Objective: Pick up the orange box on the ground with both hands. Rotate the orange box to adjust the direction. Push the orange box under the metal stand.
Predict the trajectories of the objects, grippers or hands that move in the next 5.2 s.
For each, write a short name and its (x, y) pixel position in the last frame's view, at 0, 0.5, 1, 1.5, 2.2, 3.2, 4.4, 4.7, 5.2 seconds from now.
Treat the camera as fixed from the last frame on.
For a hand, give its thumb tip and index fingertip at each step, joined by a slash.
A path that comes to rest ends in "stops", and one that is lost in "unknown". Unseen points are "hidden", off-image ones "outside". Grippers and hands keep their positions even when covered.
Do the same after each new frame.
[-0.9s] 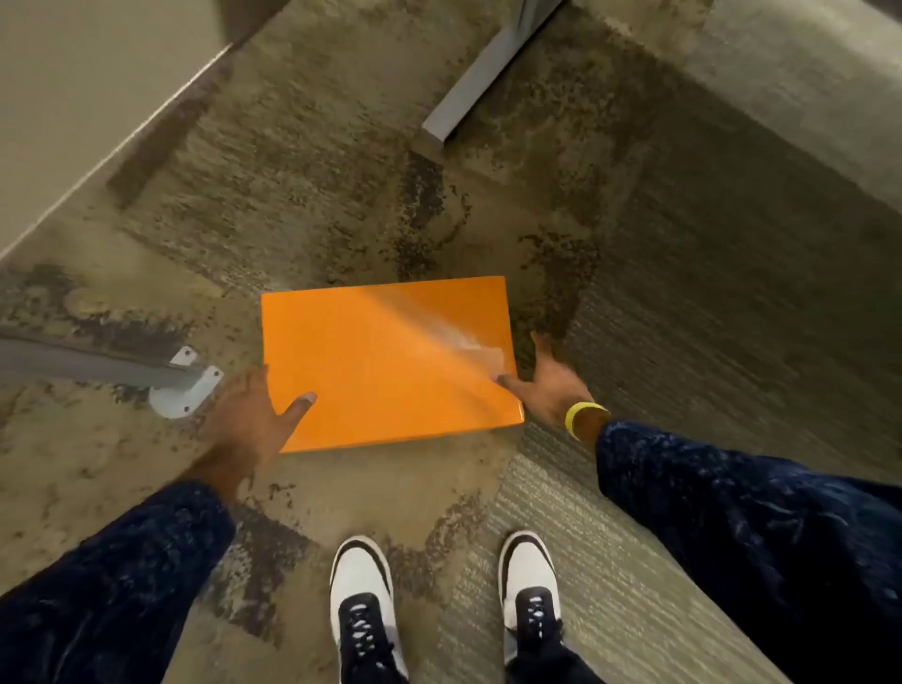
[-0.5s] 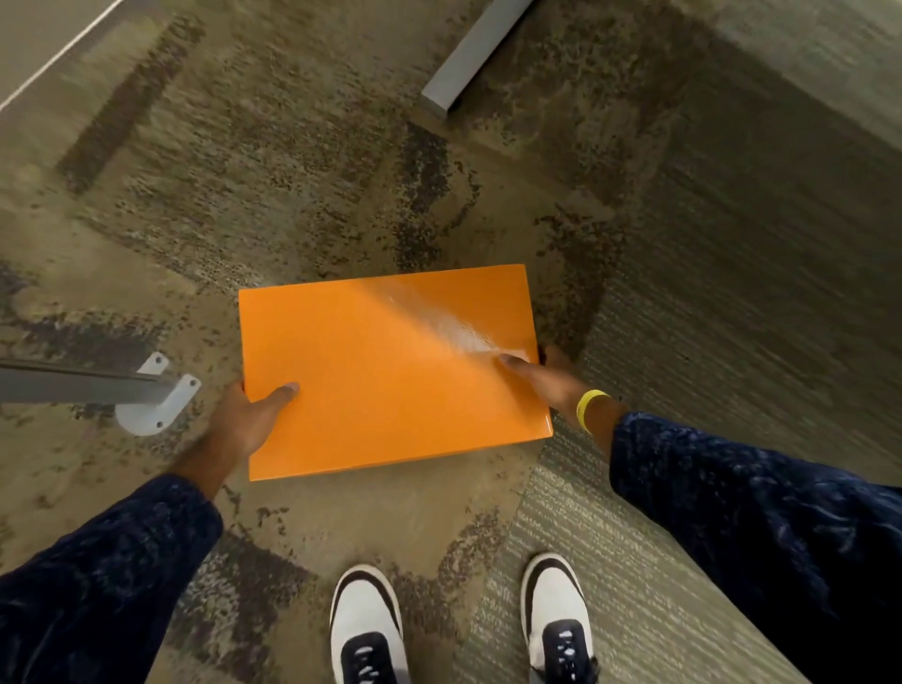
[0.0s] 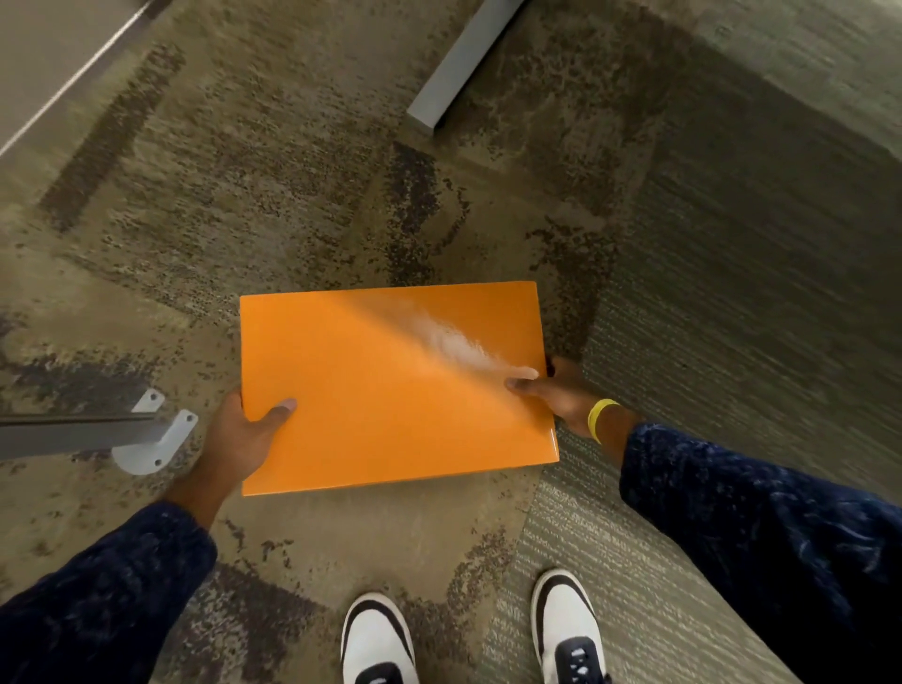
orange box: (396, 385) (468, 317) (559, 193) (568, 103) (568, 142) (573, 131) (571, 147) (571, 112) (548, 81)
left hand: (292, 395)/(271, 386) (355, 255)/(335, 238) (463, 117)/(421, 59) (524, 172)/(494, 159) (478, 202)/(468, 164) (492, 203)/(471, 148) (517, 210)/(480, 156) (507, 172)/(477, 123) (491, 129)/(459, 89)
right hand: (508, 386)/(519, 366) (593, 350)/(582, 353) (637, 278)/(623, 266) (568, 195)/(557, 205) (517, 227)/(503, 257) (562, 234)/(618, 211) (564, 217)/(620, 204) (568, 181)/(620, 172) (557, 134)/(601, 127)

